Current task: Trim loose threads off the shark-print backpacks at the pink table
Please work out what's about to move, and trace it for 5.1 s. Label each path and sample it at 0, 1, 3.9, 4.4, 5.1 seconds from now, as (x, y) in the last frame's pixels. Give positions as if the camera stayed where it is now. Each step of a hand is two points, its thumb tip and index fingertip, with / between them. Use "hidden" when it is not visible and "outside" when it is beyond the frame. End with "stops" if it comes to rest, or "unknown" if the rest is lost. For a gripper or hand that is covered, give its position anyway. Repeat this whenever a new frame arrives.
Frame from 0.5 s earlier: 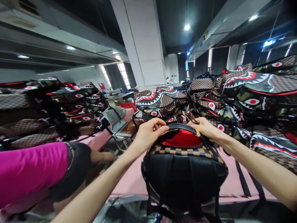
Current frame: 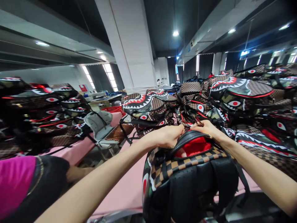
small metal thread snips: (197, 123) (183, 124) hidden hidden (177, 123)
left hand: (179, 146)/(182, 139) (182, 147)/(179, 146) unknown
right hand: (190, 128)/(193, 131) (178, 133)/(183, 137) (170, 131)/(168, 134) (170, 132)/(169, 135) (177, 128)/(179, 128)

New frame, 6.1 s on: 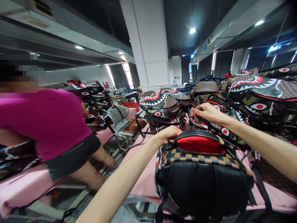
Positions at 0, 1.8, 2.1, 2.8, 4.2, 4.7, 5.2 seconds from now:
shark-print checkered backpack with black back panel: (203, 175) (215, 176) (212, 176) (212, 174) (200, 168) (198, 168) (195, 212)
small metal thread snips: (197, 109) (213, 122) (212, 122) (213, 114) (235, 140) (234, 147) hidden
right hand: (190, 115)/(192, 119) (201, 128)/(200, 129) (201, 129)/(200, 130) (208, 109)/(205, 113) (219, 146)/(218, 146) (224, 153)/(221, 152) unknown

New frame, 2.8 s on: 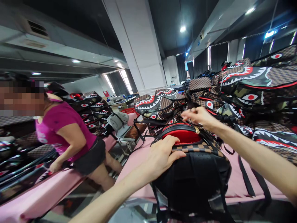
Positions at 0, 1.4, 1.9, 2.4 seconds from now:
shark-print checkered backpack with black back panel: (191, 168) (181, 164) (177, 164) (186, 206)
small metal thread snips: (192, 111) (211, 134) (211, 140) hidden
left hand: (183, 151)/(181, 145) (172, 155)/(176, 148) (163, 163)/(173, 156) (173, 154)/(179, 159)
right hand: (187, 107)/(187, 111) (198, 141)/(199, 141) (201, 147)/(202, 147) unknown

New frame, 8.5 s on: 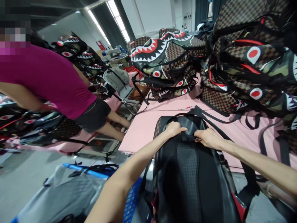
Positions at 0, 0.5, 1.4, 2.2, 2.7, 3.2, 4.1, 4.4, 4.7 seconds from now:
shark-print checkered backpack with black back panel: (193, 172) (193, 173) (198, 177) (198, 179) (196, 178) (194, 178) (198, 175) (195, 175) (195, 175)
small metal thread snips: (197, 139) (200, 156) (199, 155) (195, 134) hidden hidden hidden (187, 135) (192, 144)
left hand: (186, 130)/(179, 134) (187, 138)/(183, 137) (189, 142)/(190, 142) (187, 141)/(188, 136) (186, 139)/(187, 135) (183, 136)/(183, 138) (181, 135)/(182, 137) (182, 142)/(184, 142) (180, 142)/(183, 139)
right hand: (199, 139)/(198, 140) (204, 150)/(199, 154) (207, 152)/(198, 153) (198, 136)/(198, 131) (195, 138)/(195, 137) (196, 142)/(196, 141) (196, 140)/(196, 140) (189, 135)/(189, 134) (188, 133)/(188, 133)

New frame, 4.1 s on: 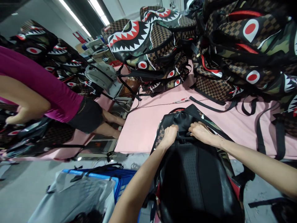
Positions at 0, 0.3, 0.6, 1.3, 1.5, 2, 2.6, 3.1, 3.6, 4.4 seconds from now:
shark-print checkered backpack with black back panel: (196, 168) (193, 169) (193, 169) (192, 155) (195, 159) (192, 162) (189, 159) (190, 168) (192, 166) (190, 164)
small metal thread snips: hidden (183, 128) (188, 138) (212, 184) (219, 184) hidden hidden hidden hidden hidden
left hand: (176, 129)/(178, 131) (178, 137)/(180, 137) (176, 137)/(179, 134) (175, 168)/(177, 174) (178, 181)/(179, 187) (174, 185)/(180, 186) (173, 178)/(178, 183) (178, 172)/(179, 166) (174, 170)/(179, 166) (174, 163)/(176, 160)
right hand: (192, 134)/(192, 133) (185, 129)/(185, 128) (183, 127)/(183, 127) (213, 166)/(209, 168) (217, 180)/(208, 175) (193, 167)/(196, 166) (189, 165)/(190, 163) (193, 167)/(193, 163) (198, 167)/(199, 168) (189, 166)/(191, 166)

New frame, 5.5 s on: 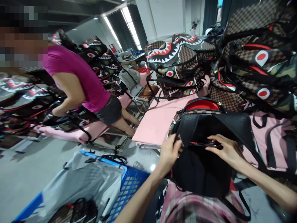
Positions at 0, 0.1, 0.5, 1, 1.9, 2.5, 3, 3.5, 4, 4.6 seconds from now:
shark-print checkered backpack with black back panel: (207, 149) (205, 148) (205, 148) (202, 155) (203, 169) (198, 172) (199, 173) (195, 174) stops
small metal thread snips: (215, 144) (215, 142) (214, 145) (211, 134) hidden hidden hidden hidden hidden hidden
left hand: (178, 142)/(179, 137) (187, 146)/(189, 146) (179, 133)/(183, 139) (182, 127)/(182, 123) (181, 134)/(182, 134) (181, 134)/(181, 135) (180, 134)/(181, 134) (179, 136)/(179, 135) stops
right hand: (207, 147)/(208, 140) (210, 142)/(209, 140) (213, 142)/(210, 143) (206, 135)/(197, 125) (197, 137)/(200, 138) (198, 140)/(199, 144) (201, 142)/(199, 145) (195, 142)/(196, 149) (195, 142)/(195, 147) (197, 141)/(197, 148)

